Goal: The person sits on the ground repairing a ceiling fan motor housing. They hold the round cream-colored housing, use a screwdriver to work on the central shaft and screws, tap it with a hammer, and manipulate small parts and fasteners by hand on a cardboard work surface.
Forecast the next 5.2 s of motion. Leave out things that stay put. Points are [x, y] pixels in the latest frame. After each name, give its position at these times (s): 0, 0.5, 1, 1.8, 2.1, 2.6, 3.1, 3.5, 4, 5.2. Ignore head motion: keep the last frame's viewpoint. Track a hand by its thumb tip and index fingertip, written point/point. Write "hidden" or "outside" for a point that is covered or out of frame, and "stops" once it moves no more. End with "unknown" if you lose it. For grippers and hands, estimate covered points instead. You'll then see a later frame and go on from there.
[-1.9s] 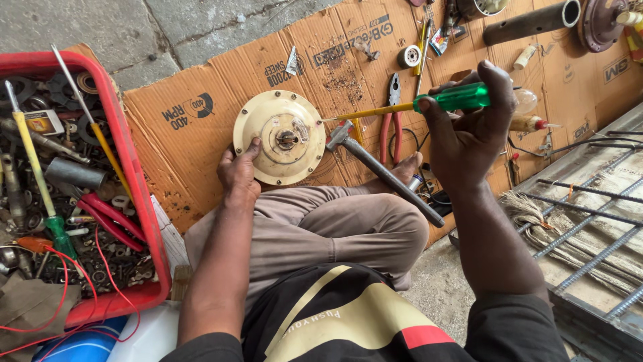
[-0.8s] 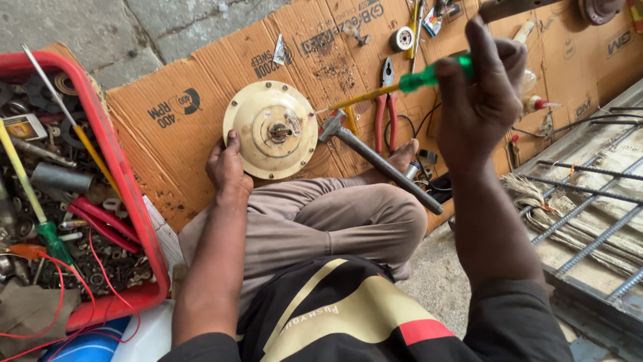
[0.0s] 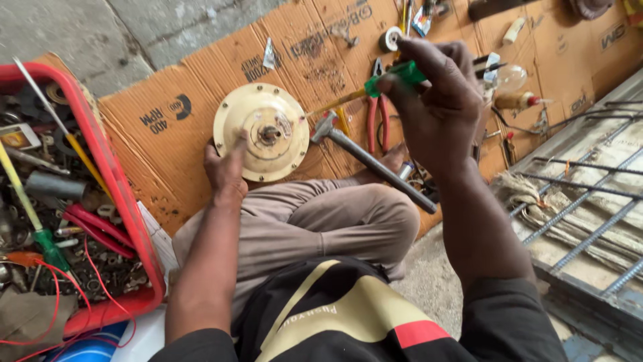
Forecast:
round cream fan motor housing: [261, 133] [200, 113] [208, 95] [212, 92] [210, 91] [215, 91] [214, 101] [219, 109] [209, 108] [212, 114]
long yellow screwdriver with green handle: [366, 93] [334, 131] [321, 166] [309, 177] [318, 166] [312, 180] [301, 192] [300, 196] [300, 187] [335, 147]
left hand: [240, 133]/[229, 130] [205, 113]/[163, 95] [213, 103]/[166, 52] [227, 97]/[175, 45] [226, 98]/[173, 46] [228, 99]/[176, 45] [225, 96]/[171, 73] [223, 101]/[184, 103] [209, 101]/[169, 81] [220, 136]/[184, 92]
right hand: [386, 88]/[409, 48] [374, 145]/[376, 128] [369, 205]/[357, 180] [358, 240]/[339, 218] [355, 206]/[353, 177] [362, 224]/[362, 224] [348, 262]/[343, 249] [351, 274]/[340, 258] [352, 260]/[338, 246] [373, 198]/[366, 186]

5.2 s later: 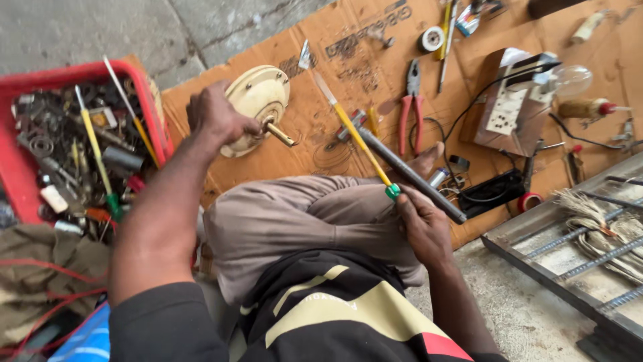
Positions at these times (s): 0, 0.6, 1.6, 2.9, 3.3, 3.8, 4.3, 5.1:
round cream fan motor housing: [254, 110] [241, 103] [243, 104] [246, 104] [248, 103] [247, 102] [250, 107] [236, 118]
long yellow screwdriver with green handle: [364, 147] [341, 174] [340, 170] [344, 170] [346, 171] [341, 167] [333, 187] [327, 179]
left hand: [259, 129]/[233, 89] [251, 102]/[207, 64] [248, 106]/[209, 65] [247, 106]/[216, 64] [252, 104]/[220, 62] [249, 102]/[217, 61] [248, 109]/[219, 67] [238, 120]/[202, 92]
right hand: [397, 201]/[393, 188] [374, 209]/[374, 193] [376, 199]/[376, 188] [374, 209]/[382, 191] [385, 193]/[379, 191] [375, 205]/[379, 185] [381, 248]/[380, 238] [365, 257]/[352, 234]

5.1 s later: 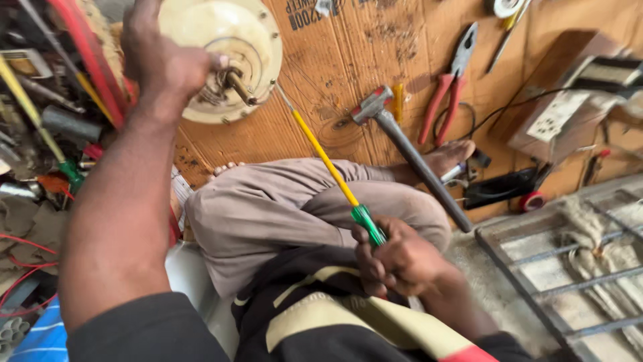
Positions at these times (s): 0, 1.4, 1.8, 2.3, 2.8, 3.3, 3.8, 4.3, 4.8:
round cream fan motor housing: [221, 58] [230, 38] [240, 34] [244, 42] [266, 48] [289, 53] [323, 14] [233, 55] [234, 51]
long yellow screwdriver with green handle: [334, 171] [351, 150] [345, 146] [336, 171] [331, 167] [428, 123] [448, 122] [353, 148] [354, 160]
left hand: [223, 60]/[171, 15] [230, 37]/outside [241, 34]/outside [247, 43]/outside unknown
right hand: [365, 270]/[354, 241] [383, 201]/[383, 176] [394, 218]/[389, 209] [370, 259]/[372, 247] [365, 258]/[359, 241] [421, 220]/[419, 200] [408, 207]/[414, 184] [387, 204]/[386, 185] [383, 212]/[388, 192]

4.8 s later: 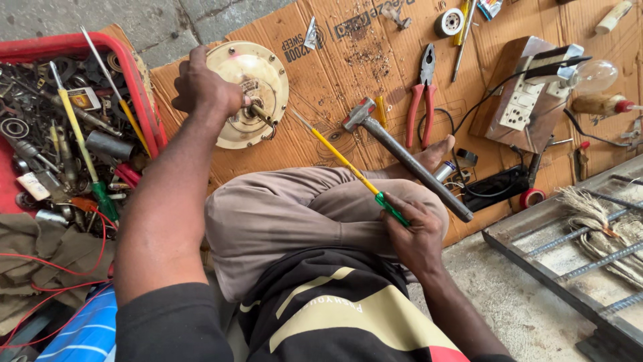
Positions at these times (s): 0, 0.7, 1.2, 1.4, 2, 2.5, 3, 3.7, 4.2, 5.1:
round cream fan motor housing: [243, 95] [249, 92] [247, 91] [249, 90] [251, 90] [255, 92] [238, 106] [246, 92] [255, 88] [253, 95]
long yellow screwdriver with green handle: [352, 169] [344, 173] [342, 166] [347, 160] [344, 166] [342, 167] [349, 149] [351, 156] [356, 152] [336, 171]
left hand: [250, 98]/[204, 53] [243, 95]/[215, 49] [244, 73]/[216, 40] [243, 83]/[216, 43] [247, 83]/[215, 43] [252, 87]/[225, 45] [240, 105]/[210, 71] [250, 85]/[208, 48] [252, 83]/[226, 44] unknown
right hand: [385, 215]/[387, 194] [375, 222]/[375, 203] [379, 202]/[372, 189] [383, 203]/[381, 183] [393, 233]/[388, 222] [397, 238]/[393, 227] [411, 229]/[392, 209] [391, 210]/[391, 174] [402, 210]/[396, 172] [386, 265]/[380, 251]

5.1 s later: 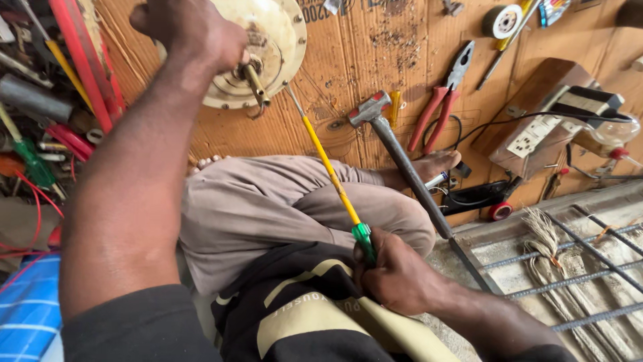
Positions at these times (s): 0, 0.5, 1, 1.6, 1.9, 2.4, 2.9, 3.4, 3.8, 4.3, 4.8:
round cream fan motor housing: [240, 40] [238, 46] [228, 59] [252, 75] [255, 76] [258, 77] [255, 79] [257, 79] [254, 82] [295, 72] [317, 84]
long yellow screwdriver with green handle: [333, 176] [348, 171] [413, 105] [476, 28] [477, 40] stops
small yellow tester screwdriver: [395, 108] [395, 108] [395, 108] [395, 108] [395, 108] [334, 91] [306, 103] [270, 107] [279, 96] [329, 149] [334, 162]
right hand: [364, 276]/[360, 262] [380, 266]/[368, 234] [408, 189]/[410, 173] [434, 81]/[454, 75] [386, 80]/[403, 74] [357, 76]/[372, 51] [320, 89]/[333, 73] [285, 84]/[283, 73] [299, 82]/[290, 78] [332, 83]/[336, 59] [348, 80]/[349, 65]

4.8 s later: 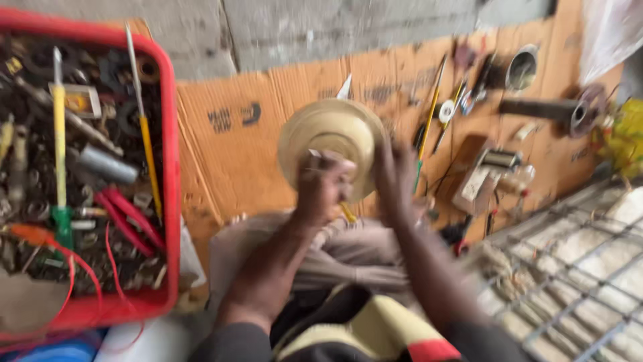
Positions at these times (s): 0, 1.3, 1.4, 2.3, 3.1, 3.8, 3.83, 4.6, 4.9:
round cream fan motor housing: [332, 151] [290, 150] [290, 150] [274, 145] [275, 142] [331, 205] [335, 206] [330, 177] [351, 199]
small yellow tester screwdriver: [347, 211] [310, 188] [310, 194] [306, 183] [302, 179] [324, 207] [325, 208] [349, 238] [345, 262]
red-handled pliers: [417, 151] [420, 154] [424, 153] [395, 182] [403, 170] [420, 144] stops
left hand: [350, 165]/[336, 169] [313, 148]/[307, 158] [314, 145]/[306, 161] [296, 142]/[283, 156] [285, 137]/[277, 152] [368, 234]/[357, 233] [366, 237]/[355, 236] [364, 204]/[350, 208] [376, 230]/[367, 230]
right hand: [356, 147]/[351, 138] [388, 164]/[418, 150] [395, 162]/[419, 149] [355, 185]/[359, 181] [376, 180]/[389, 174] [286, 171]/[287, 158] [278, 171]/[279, 160] [357, 127]/[354, 130] [313, 173]/[323, 163]

